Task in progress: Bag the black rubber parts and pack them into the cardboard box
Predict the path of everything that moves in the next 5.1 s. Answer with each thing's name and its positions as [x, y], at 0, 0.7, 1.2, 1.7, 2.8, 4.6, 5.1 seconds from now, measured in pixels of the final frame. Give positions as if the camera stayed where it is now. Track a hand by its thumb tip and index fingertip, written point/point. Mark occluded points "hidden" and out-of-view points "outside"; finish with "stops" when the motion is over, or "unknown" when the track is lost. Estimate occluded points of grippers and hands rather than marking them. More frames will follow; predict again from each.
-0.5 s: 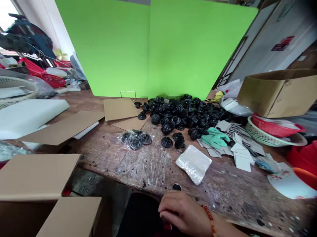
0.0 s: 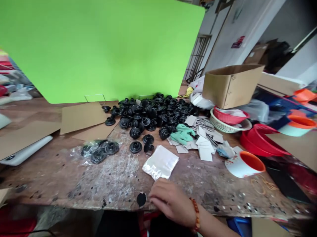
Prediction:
stack of clear plastic bags: [160, 163] [164, 166] [165, 171] [165, 168] stops
green cloth: [183, 134] [183, 134] [183, 134] [183, 134] [148, 152] hidden [163, 150]
bagged black rubber parts: [98, 151] [98, 151] [94, 153] [83, 156] stops
black rubber part: [135, 147] [135, 147] [135, 147] [135, 147] [135, 147] [138, 152] [122, 161]
right hand: [151, 201]/[150, 204] [170, 169]/[173, 154] [172, 170]/[172, 156] [195, 154]/[191, 149] [144, 159]/[143, 145] unknown

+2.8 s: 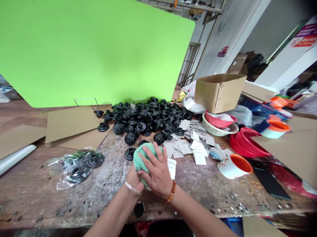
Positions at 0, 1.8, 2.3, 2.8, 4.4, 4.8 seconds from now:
green cloth: [145, 159] hidden [160, 155] [167, 157] [141, 152] [152, 166]
black rubber part: [130, 154] [136, 160] [118, 169] stops
black rubber part: [130, 139] [130, 139] [130, 138] [142, 125] [136, 160] [106, 146]

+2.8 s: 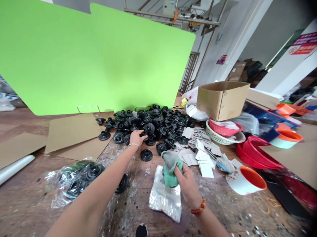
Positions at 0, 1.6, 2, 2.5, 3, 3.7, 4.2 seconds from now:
green cloth: [171, 169] [142, 166] [154, 183] [168, 166] [137, 172] [147, 159] [134, 170]
black rubber part: [144, 134] [139, 175] [106, 157] [104, 167] stops
black rubber part: [146, 155] [146, 155] [146, 155] [144, 153] [145, 182] [115, 190] [98, 187]
left hand: [146, 136]/[144, 133] [140, 174]/[139, 166] [107, 156]/[106, 153] [148, 154]/[147, 151] [148, 184]/[149, 176] [119, 179]/[120, 163] [129, 171]/[130, 164]
right hand: [172, 165]/[170, 166] [145, 152]/[139, 161] [152, 173]/[149, 173] [172, 154]/[169, 153] [148, 160]/[139, 172] [147, 159]/[143, 155] [129, 185]/[123, 174]

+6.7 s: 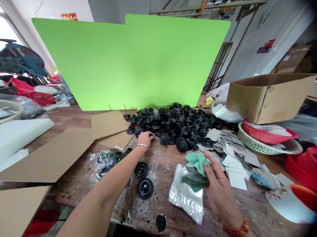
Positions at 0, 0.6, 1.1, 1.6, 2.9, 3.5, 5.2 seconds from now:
green cloth: [197, 169] [166, 195] [191, 177] [185, 165] [161, 185] [171, 170] hidden
black rubber part: [152, 136] [166, 173] [131, 158] [134, 154] hidden hidden hidden
black rubber part: [164, 139] [164, 139] [164, 139] [166, 138] [145, 148] [130, 154] hidden
black rubber part: [139, 132] [139, 132] [139, 132] [139, 132] [139, 132] [140, 132] [156, 156]
left hand: [155, 135]/[154, 134] [166, 172]/[165, 162] [134, 160]/[133, 152] [166, 140]/[165, 138] [141, 150]/[144, 142] [142, 135]/[139, 129] [152, 161]/[154, 151]
right hand: [207, 164]/[204, 154] [169, 167]/[162, 169] [196, 159]/[194, 161] [181, 157]/[180, 154] [162, 159]/[162, 166] [174, 155]/[171, 162] unknown

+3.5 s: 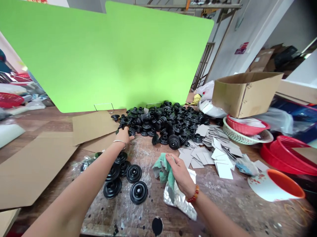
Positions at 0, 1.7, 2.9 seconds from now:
green cloth: [164, 170] hidden [164, 183]
black rubber part: [131, 132] [149, 158] [136, 160]
black rubber part: hidden [156, 153] [161, 158]
left hand: [133, 135]/[129, 129] [144, 164]/[146, 152] [158, 157]/[158, 150]

